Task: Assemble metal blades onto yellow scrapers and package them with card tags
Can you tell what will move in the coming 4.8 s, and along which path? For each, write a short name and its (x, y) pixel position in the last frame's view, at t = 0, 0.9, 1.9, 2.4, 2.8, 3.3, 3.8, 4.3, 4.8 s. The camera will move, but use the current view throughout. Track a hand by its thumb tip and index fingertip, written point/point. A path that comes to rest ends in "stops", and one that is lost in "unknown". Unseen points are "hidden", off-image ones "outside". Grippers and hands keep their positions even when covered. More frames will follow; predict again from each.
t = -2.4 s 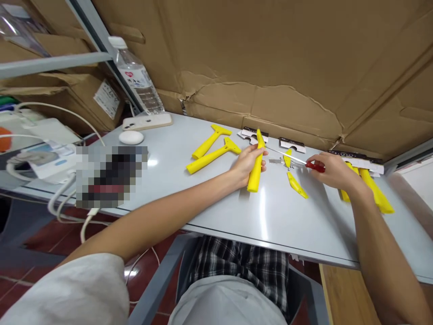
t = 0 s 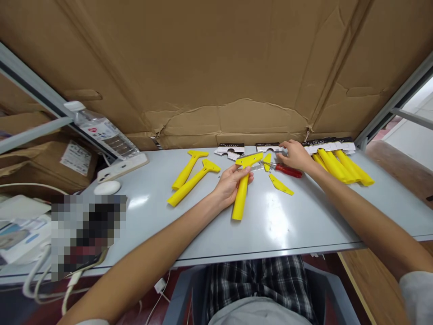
yellow scraper with blade: (242, 185) (237, 184) (229, 178) (220, 171) (219, 167) (217, 164) (222, 164) stops
black and white card tag: (271, 148) (260, 166) (254, 174) (252, 174) (252, 182) (249, 190) (248, 185) (248, 193) (245, 189)
left hand: (252, 168)/(246, 166) (249, 164)/(242, 166) (239, 159)/(234, 161) (216, 154)/(220, 155) (208, 150)/(213, 151) (202, 149)/(207, 149) (207, 150)/(213, 148) (205, 150)/(211, 148) (212, 151)/(218, 149)
right hand: (279, 154)/(280, 148) (256, 180)/(259, 170) (258, 175)/(263, 160) (256, 176)/(262, 170) (256, 185)/(261, 194) (256, 197)/(251, 197) (255, 187)/(259, 194) (255, 193)/(253, 195) (254, 195)/(247, 187)

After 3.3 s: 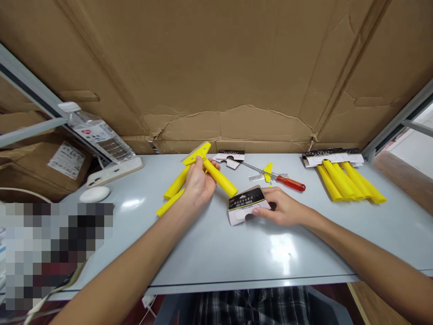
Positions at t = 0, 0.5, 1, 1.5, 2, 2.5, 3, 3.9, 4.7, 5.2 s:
yellow scraper with blade: (214, 172) (220, 173) (219, 174) (223, 175) (233, 174) (240, 175) (244, 171) (252, 187) (250, 184) (265, 210)
black and white card tag: (247, 205) (246, 198) (246, 208) (242, 203) (244, 199) (249, 190) (254, 188) (247, 174) (235, 163) (245, 191)
left hand: (198, 157)/(204, 156) (204, 158)/(210, 156) (202, 158)/(209, 156) (210, 159)/(215, 157) (229, 160)/(230, 160) (237, 163)/(236, 164) (255, 186)/(243, 161) (245, 173)/(232, 154) (234, 163)/(222, 155) (254, 184)/(250, 171)
right hand: (254, 213)/(248, 212) (254, 201)/(258, 208) (254, 208)/(252, 209) (251, 211)/(245, 200) (251, 198)/(249, 200) (255, 188)/(252, 188) (253, 198)/(260, 168) (253, 197)/(257, 173) (254, 202)/(261, 170) (253, 195)/(255, 173)

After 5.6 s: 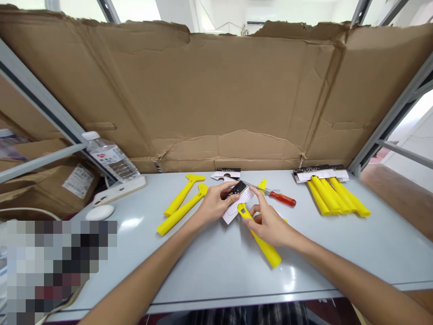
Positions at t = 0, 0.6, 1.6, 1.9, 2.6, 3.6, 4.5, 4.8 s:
yellow scraper with blade: (255, 229) (263, 241) (254, 237) (254, 237) (257, 245) (324, 192) (315, 196) (315, 196)
black and white card tag: (236, 200) (250, 204) (242, 209) (242, 209) (240, 211) (312, 175) (302, 177) (302, 177)
left hand: (241, 195)/(242, 185) (247, 224)/(254, 207) (228, 249)/(227, 227) (229, 250)/(228, 223) (228, 249)/(224, 223) unknown
right hand: (246, 219)/(250, 189) (255, 230)/(253, 208) (263, 224)/(256, 219) (265, 227)/(255, 220) (244, 228)/(246, 214) (328, 183)/(329, 174) (270, 184)/(273, 179) (259, 194)/(261, 190)

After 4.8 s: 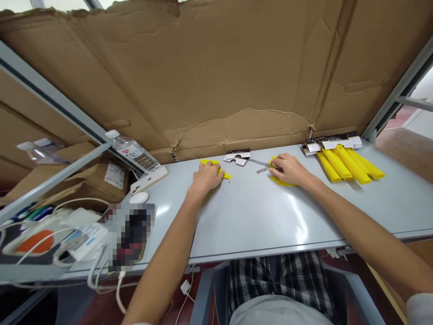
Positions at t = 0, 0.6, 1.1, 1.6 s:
left hand: (222, 169)/(220, 167) (232, 184)/(235, 182) (229, 181)/(236, 181) (236, 172)/(238, 168)

